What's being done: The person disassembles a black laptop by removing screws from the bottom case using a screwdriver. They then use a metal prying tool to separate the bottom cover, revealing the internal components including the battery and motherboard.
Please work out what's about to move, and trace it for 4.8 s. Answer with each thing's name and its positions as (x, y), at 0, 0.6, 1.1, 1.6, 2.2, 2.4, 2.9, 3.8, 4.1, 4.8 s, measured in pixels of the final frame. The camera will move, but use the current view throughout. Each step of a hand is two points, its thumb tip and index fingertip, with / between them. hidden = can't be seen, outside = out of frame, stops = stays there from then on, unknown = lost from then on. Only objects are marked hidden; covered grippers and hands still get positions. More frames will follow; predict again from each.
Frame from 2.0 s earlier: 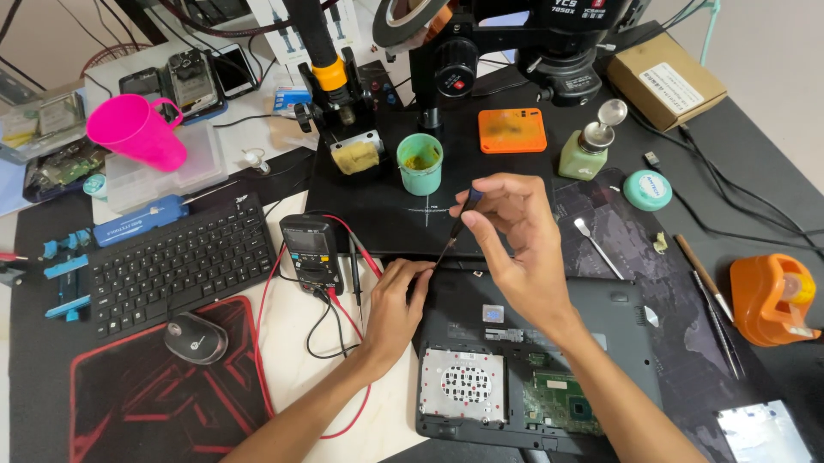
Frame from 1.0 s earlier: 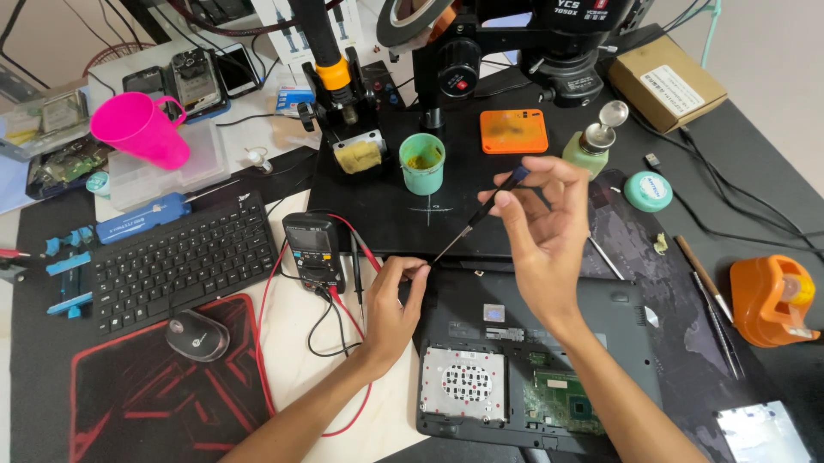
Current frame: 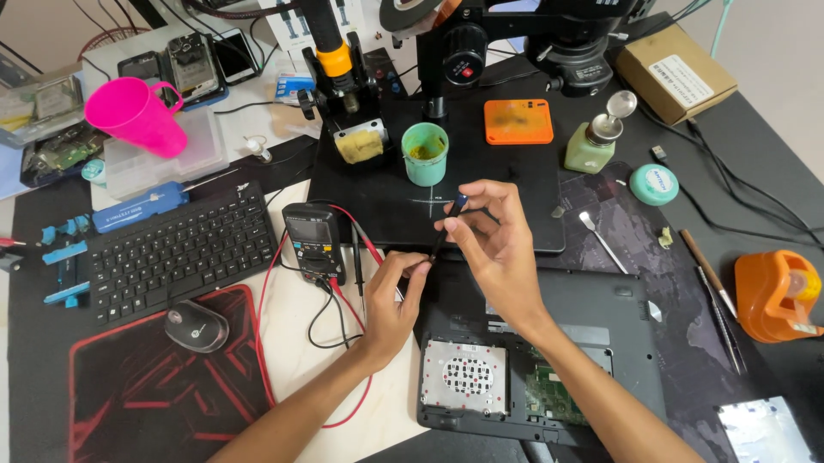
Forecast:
black precision screwdriver with blue cap: (445, 231) (445, 231) (445, 232) (485, 226) (589, 204) (598, 216) (605, 226) (612, 236) stops
left hand: (426, 267)/(424, 260) (429, 267)/(425, 262) (430, 264)/(424, 256) (454, 251)/(445, 232) (501, 233)/(508, 231) (525, 246)/(534, 242) (562, 275)/(562, 263) (560, 281)/(554, 270) stops
right hand: (449, 224)/(466, 191) (449, 225)/(465, 192) (447, 226)/(471, 193) (493, 222)/(530, 187) (603, 194)/(643, 164) (603, 206)/(633, 179) (615, 216)/(644, 184) (609, 231)/(658, 205) (619, 232)/(665, 219) (627, 232)/(657, 210)

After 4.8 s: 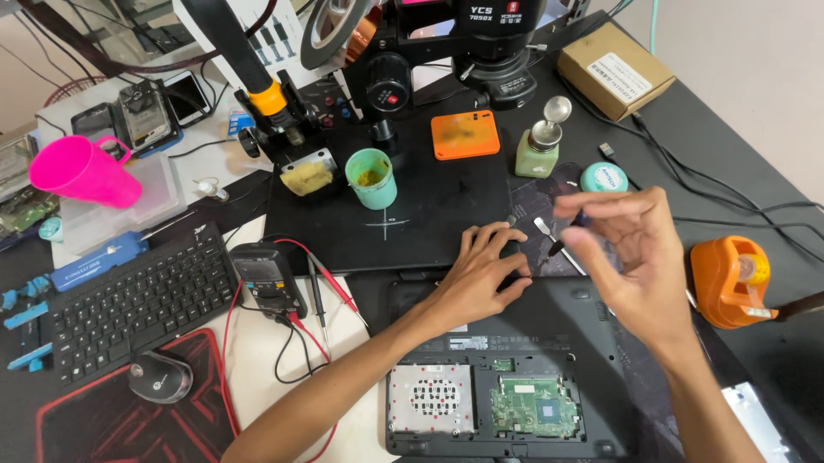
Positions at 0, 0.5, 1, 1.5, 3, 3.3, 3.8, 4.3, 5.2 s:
right hand: (573, 236)/(597, 213) (575, 243)/(609, 218) (580, 237)/(606, 216) (574, 237)/(594, 217) (579, 238)/(600, 214) (580, 237)/(602, 214) (576, 238)/(605, 213) (582, 237)/(613, 217) (585, 241)/(619, 219)

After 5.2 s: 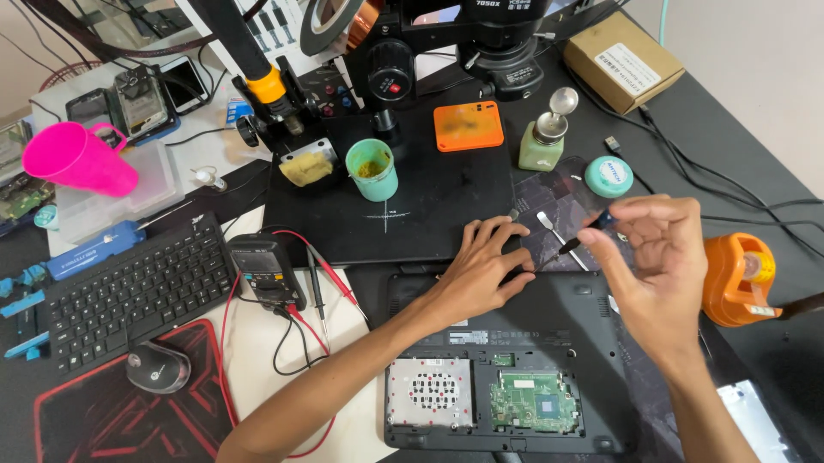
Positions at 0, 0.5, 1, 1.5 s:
right hand: (593, 235)/(628, 213) (598, 230)/(630, 213) (592, 237)/(624, 214) (597, 230)/(637, 197)

